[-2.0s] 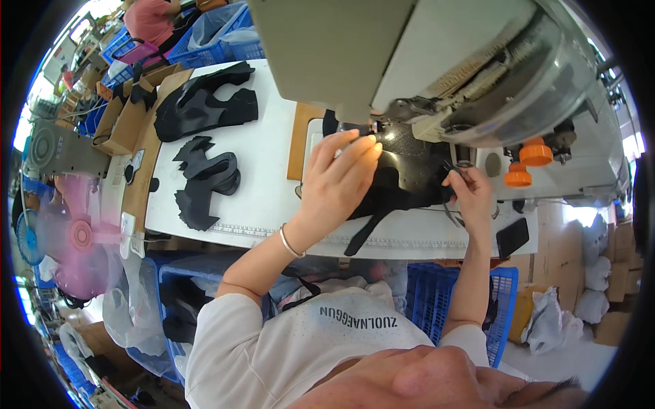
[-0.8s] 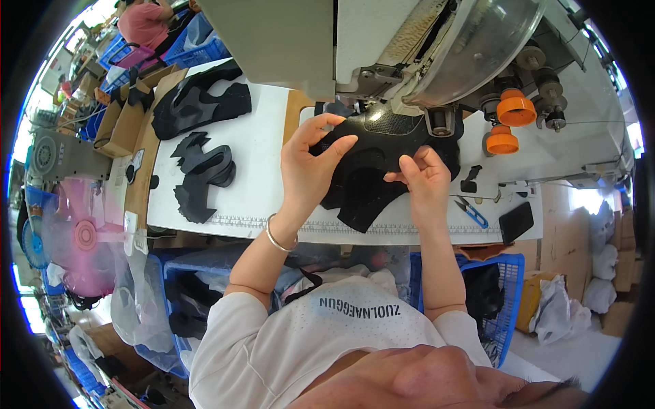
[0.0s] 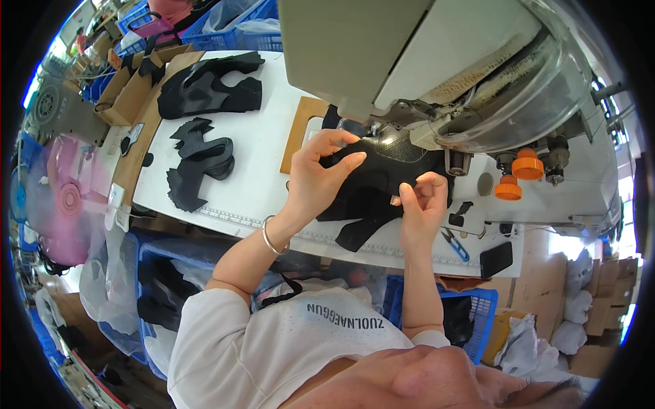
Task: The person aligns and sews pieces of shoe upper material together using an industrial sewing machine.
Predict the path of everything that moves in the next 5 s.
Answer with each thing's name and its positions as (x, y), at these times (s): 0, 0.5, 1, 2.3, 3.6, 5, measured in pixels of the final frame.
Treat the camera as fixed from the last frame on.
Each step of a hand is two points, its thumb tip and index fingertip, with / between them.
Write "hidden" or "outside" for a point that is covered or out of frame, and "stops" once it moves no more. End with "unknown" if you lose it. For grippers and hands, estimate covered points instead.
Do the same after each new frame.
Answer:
black shoe upper with glossy overlay: (377, 180) (377, 180) (363, 170) (386, 198) (382, 192) (383, 181)
left hand: (358, 155)/(352, 141) (375, 179)/(395, 163) (386, 181)/(390, 160) (357, 181)/(370, 171) (350, 181)/(364, 176) (352, 164)/(362, 156)
right hand: (401, 186)/(419, 180) (410, 175)/(421, 160) (428, 161)/(430, 158) (402, 200)/(401, 200) (402, 199)/(405, 207) (403, 185)/(403, 188)

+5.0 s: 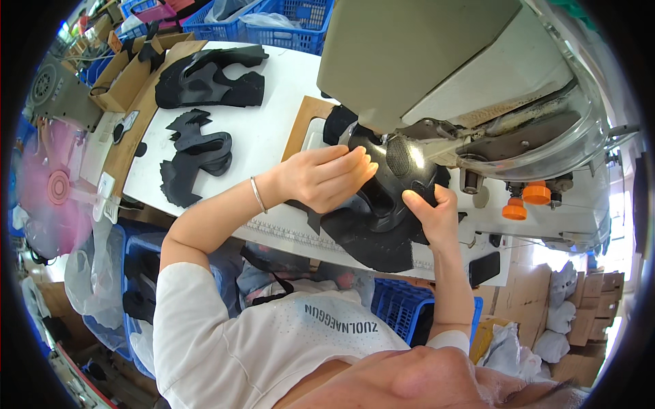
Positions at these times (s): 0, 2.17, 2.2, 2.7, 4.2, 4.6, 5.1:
black shoe upper with glossy overlay: (385, 189) (369, 164) (370, 165) (371, 162) (389, 172) (383, 168) (386, 164)
left hand: (356, 170)/(367, 163) (351, 175)/(359, 165) (351, 174)/(359, 162) (361, 154)/(363, 144) (367, 167)/(375, 152) (356, 169)/(371, 151) (357, 177)/(374, 154)
right hand: (403, 194)/(402, 196) (381, 157)/(375, 173) (381, 156)/(375, 174) (381, 166)/(375, 168) (421, 144)/(423, 139) (363, 173)/(356, 169) (371, 175)/(365, 174)

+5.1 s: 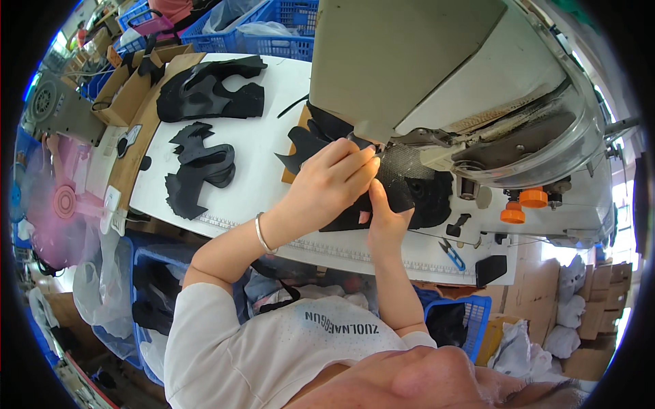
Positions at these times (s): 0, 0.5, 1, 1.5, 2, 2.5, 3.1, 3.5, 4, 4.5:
black shoe upper with glossy overlay: (387, 170) (383, 176) (372, 179) (377, 177) (380, 174) (373, 177) (363, 188) (372, 190) (376, 185) (380, 191)
left hand: (358, 184)/(373, 161) (360, 174)/(372, 155) (343, 174)/(356, 164) (343, 178)/(354, 168) (348, 171)/(359, 161) (364, 170)/(373, 158) (347, 163)/(366, 158) (348, 171)/(370, 165) (356, 180)/(372, 162) (351, 201)/(368, 184)
right hand: (373, 181)/(366, 180) (368, 179)/(368, 169) (355, 181)/(348, 177) (354, 184)/(348, 179) (357, 179)/(349, 179) (370, 183)/(368, 194) (393, 173)/(387, 178) (400, 171)/(400, 169) (423, 178)/(426, 173) (418, 199)/(422, 204)

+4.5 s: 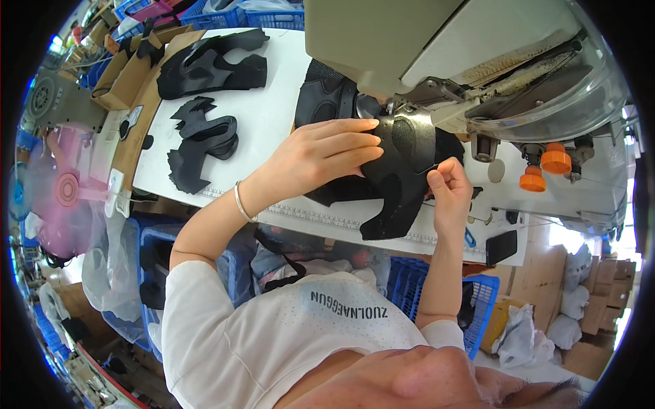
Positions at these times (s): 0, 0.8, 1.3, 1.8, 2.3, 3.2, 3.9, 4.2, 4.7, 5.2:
black shoe upper with glossy overlay: (389, 158) (390, 158) (390, 155) (383, 157) (390, 139) (401, 139) (358, 106) (367, 101) (386, 115) (346, 108)
left hand: (358, 169)/(375, 150) (363, 172)/(373, 166) (368, 157)/(375, 152) (360, 137)/(370, 128) (369, 186)/(378, 143) (378, 144)/(390, 132) (385, 148)/(387, 135) (373, 137)/(382, 126) (372, 115)/(375, 111) (371, 71)/(378, 57)
right hand: (429, 168)/(433, 174) (418, 156)/(419, 164) (426, 155)/(422, 158) (421, 147)/(425, 169) (397, 152)/(401, 174) (426, 124)/(434, 121) (432, 141)/(420, 119) (424, 153)/(411, 127) (427, 140)/(418, 112) (424, 143)/(418, 119)

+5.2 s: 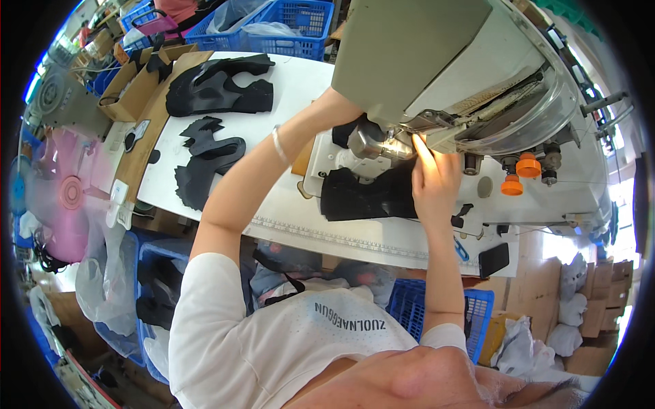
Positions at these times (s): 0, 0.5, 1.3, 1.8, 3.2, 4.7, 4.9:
black shoe upper with glossy overlay: (353, 133) (318, 170) (285, 160) (224, 82) (234, 79) stops
black mesh shoe upper: (384, 196) (384, 196) (384, 196) (386, 193) (390, 187) (401, 194) (400, 190)
dark gray cut-out overlay piece: (211, 157) (211, 157) (211, 157) (211, 157) (213, 156) (405, 187) (404, 189)
left hand: (375, 100)/(381, 87) (284, 180)/(276, 147) (259, 127)/(266, 128) (192, 96)/(170, 95) (188, 127)/(193, 119) (367, 178)/(389, 166) (379, 177)/(396, 155)
right hand: (421, 165)/(416, 143) (354, 184)/(348, 178) (389, 200)/(384, 182) (429, 189)/(424, 178) (425, 169)/(425, 159) (419, 162)/(421, 150) (417, 150)/(413, 141)

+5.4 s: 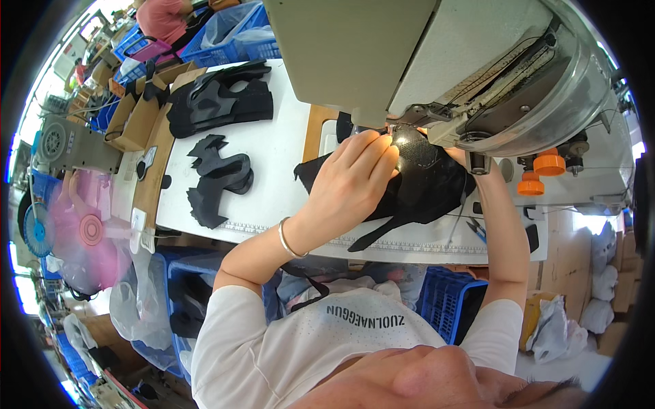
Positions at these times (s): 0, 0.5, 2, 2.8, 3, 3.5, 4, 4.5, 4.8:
black mesh shoe upper: (404, 186) (404, 186) (398, 178) (396, 177) (394, 175) (404, 172) (380, 171) (371, 158) (384, 161)
dark gray cut-out overlay piece: (416, 184) (414, 183) (403, 164) (403, 166) (404, 166) (415, 161) (409, 148) (434, 172) (424, 181)
left hand: (387, 176)/(394, 151) (388, 176)/(393, 154) (375, 155)/(366, 139) (374, 154)/(368, 139) (377, 159)/(367, 145) (379, 160)/(376, 141) (418, 182)/(419, 157) (392, 176)/(398, 160) (374, 169)/(383, 158)
right hand: (427, 139)/(429, 131) (443, 140)/(445, 130) (429, 178)/(436, 166) (423, 179)/(430, 184) (422, 180)/(442, 177) (429, 173)/(445, 164) (438, 168)/(447, 154) (446, 141)/(449, 133) (434, 155)/(437, 151)

